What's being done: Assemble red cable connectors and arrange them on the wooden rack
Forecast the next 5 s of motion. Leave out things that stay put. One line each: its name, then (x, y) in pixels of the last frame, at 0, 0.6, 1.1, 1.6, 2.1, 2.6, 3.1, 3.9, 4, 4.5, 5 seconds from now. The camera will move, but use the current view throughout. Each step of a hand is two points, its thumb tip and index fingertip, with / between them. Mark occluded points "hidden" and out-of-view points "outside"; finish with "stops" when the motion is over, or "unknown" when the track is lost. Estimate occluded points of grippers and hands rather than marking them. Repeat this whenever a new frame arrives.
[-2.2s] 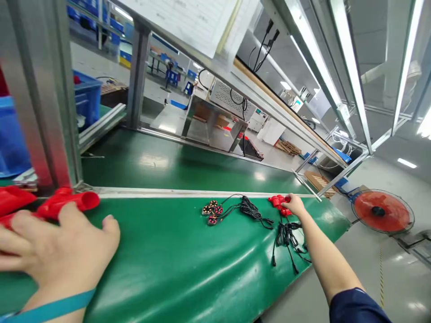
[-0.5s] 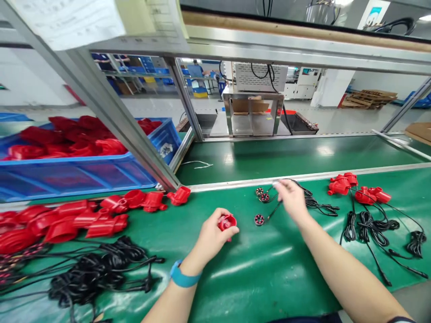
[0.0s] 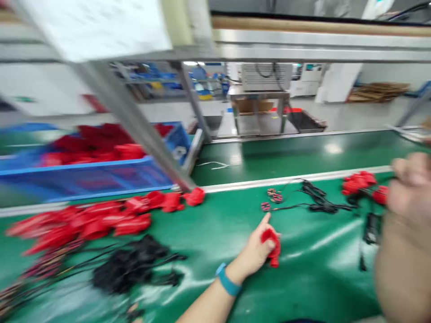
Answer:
red plastic housing: (271, 244) (259, 241) (258, 247) (255, 247) (255, 243) (249, 243) (253, 245) (254, 244) (255, 244) (276, 228) (272, 232)
round motor stator with black cable: (265, 206) (271, 232) (270, 237) (268, 238) (269, 237) (263, 235) (266, 240) (265, 236) (265, 236) hidden hidden
left hand: (277, 243)/(279, 237) (271, 243)/(271, 225) (272, 244)/(273, 226) (272, 243)/(272, 226) (269, 240)/(268, 225) (271, 243)/(266, 224) (274, 244)/(270, 225) (273, 243)/(266, 223) (275, 245)/(266, 225) (275, 247)/(261, 213) (269, 243)/(271, 221)

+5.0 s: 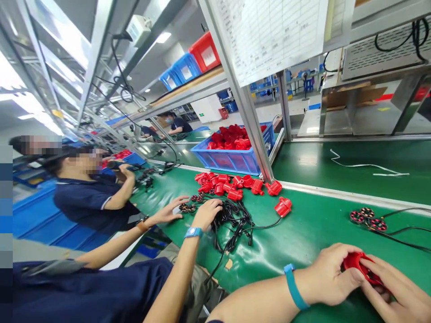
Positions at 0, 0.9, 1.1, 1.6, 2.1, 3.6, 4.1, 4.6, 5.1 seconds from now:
red plastic housing: (358, 266) (368, 273) (364, 272) (364, 271) (340, 253) (348, 270) (350, 273) (351, 272) (348, 272)
round motor stator with black cable: hidden (366, 273) (361, 271) (362, 270) (341, 249) hidden hidden hidden hidden
left hand: (369, 284)/(364, 252) (356, 259)/(358, 257) (354, 259)/(353, 257) (359, 261)/(348, 247) (349, 252)/(343, 241) (352, 268)/(360, 274) (352, 269)/(361, 278) (350, 267)/(358, 274) (348, 269)/(357, 271)

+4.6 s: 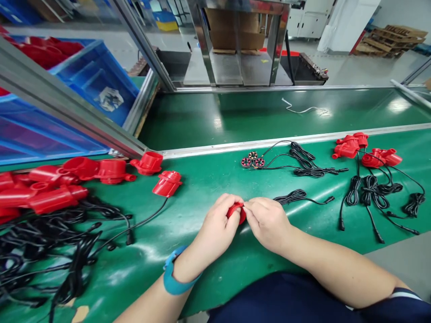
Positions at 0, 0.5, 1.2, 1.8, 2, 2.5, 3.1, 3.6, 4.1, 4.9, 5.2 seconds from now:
red plastic housing: (236, 214) (233, 215) (235, 224) (255, 241) (338, 191) (345, 153) (340, 150) stops
round motor stator with black cable: hidden hidden (235, 225) (257, 238) (347, 185) hidden hidden hidden hidden hidden hidden
red plastic housing with black cable: (167, 184) (167, 184) (167, 184) (167, 184) (167, 184) (195, 187) (298, 197) (328, 198) (355, 172) (350, 171) (350, 171)
red plastic housing: (148, 163) (148, 163) (148, 163) (148, 163) (148, 163) (148, 163) (148, 163) (169, 177) (224, 183) (217, 186) (209, 188)
round motor stator with black cable: hidden hidden hidden hidden hidden hidden hidden hidden (259, 164) (248, 197) (248, 207)
left hand: (237, 209)/(244, 210) (235, 212)/(242, 209) (241, 234)/(246, 221) (240, 227)/(253, 202) (221, 199)/(213, 181) (194, 192)/(194, 177) (231, 173)/(223, 154) (178, 179)/(173, 175) (227, 185)/(222, 174) (232, 189)/(220, 179) (206, 174)/(215, 179)
right hand: (247, 209)/(241, 214) (243, 210)/(239, 213) (242, 225)/(234, 215) (257, 258)/(261, 233) (342, 201)/(347, 191) (343, 160)/(349, 156) (281, 207)/(283, 187) (324, 199)/(315, 190) (363, 177)/(339, 173) (250, 202)/(247, 199) (247, 217)/(246, 211)

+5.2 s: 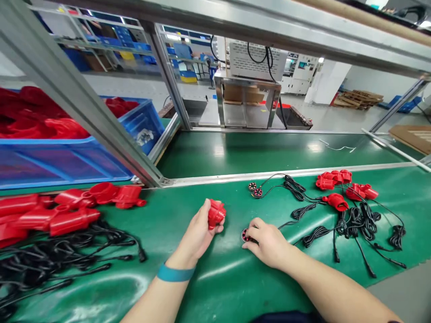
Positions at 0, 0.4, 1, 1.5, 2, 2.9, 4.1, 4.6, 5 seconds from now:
red plastic housing: (215, 214) (224, 218) (244, 232) stops
round motor stator with black cable: (246, 235) (258, 225) (249, 233) (245, 233) stops
left hand: (216, 201)/(220, 205) (240, 218)/(225, 211) (240, 237)/(246, 222) (243, 235)/(244, 224) (250, 239)/(244, 225) (249, 239)/(245, 226) (253, 241)/(247, 228) (249, 238)/(244, 226) (245, 238)/(243, 226)
right hand: (245, 246)/(245, 239) (257, 235)/(255, 217) (242, 244)/(246, 229) (247, 238)/(244, 234) (244, 247)/(245, 238) (236, 263)/(244, 239) (238, 269)/(245, 241) (235, 283)/(241, 239) (232, 293)/(238, 236)

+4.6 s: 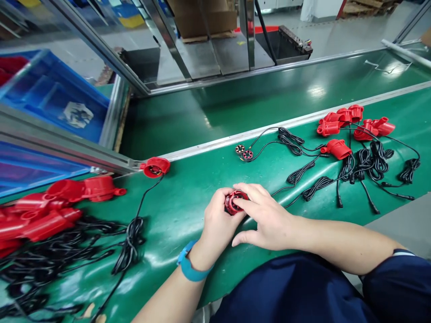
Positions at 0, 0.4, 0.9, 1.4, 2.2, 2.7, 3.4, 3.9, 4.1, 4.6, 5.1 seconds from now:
red plastic housing: (235, 202) (234, 202) (236, 202) (255, 183) (229, 192) (226, 196) (231, 199) (238, 198) (236, 198) (241, 202) (232, 202)
round motor stator with black cable: (235, 202) (234, 202) (237, 201) (232, 197) (224, 190) (224, 198) hidden hidden hidden hidden hidden
left hand: (243, 204)/(235, 193) (239, 204)/(234, 193) (241, 203)/(239, 194) (242, 217)/(227, 178) (223, 192)/(224, 185) (232, 197)/(228, 186) (236, 203)/(234, 188) (236, 199)/(240, 193) (235, 198)/(239, 194) (235, 202)/(243, 197) (235, 199)/(238, 195)
right hand: (230, 249)/(230, 208) (228, 259)/(227, 206) (230, 242)/(231, 207) (247, 194)/(241, 187) (235, 207)/(227, 188) (240, 205)/(241, 206) (243, 198)/(246, 206) (241, 197)/(245, 208) (242, 198)/(242, 204) (244, 200)/(245, 208) (239, 198)/(241, 201)

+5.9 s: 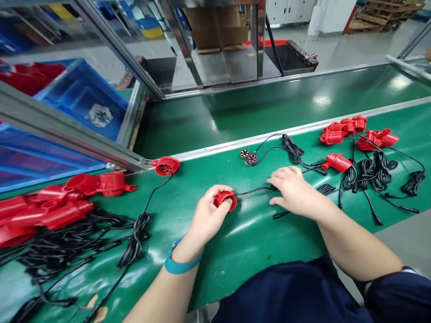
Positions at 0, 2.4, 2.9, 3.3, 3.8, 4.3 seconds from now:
red plastic housing: (226, 200) (316, 140) stops
red plastic housing: (114, 184) hidden hidden hidden (235, 202) (240, 205)
round motor stator with black cable: (245, 154) (245, 154) (265, 152) (299, 147) (243, 200) (242, 206)
right hand: (269, 202)/(268, 190) (274, 157)/(285, 152) (228, 175)/(235, 173) (299, 162)/(296, 158) (242, 211)/(238, 196) (242, 212)/(236, 204)

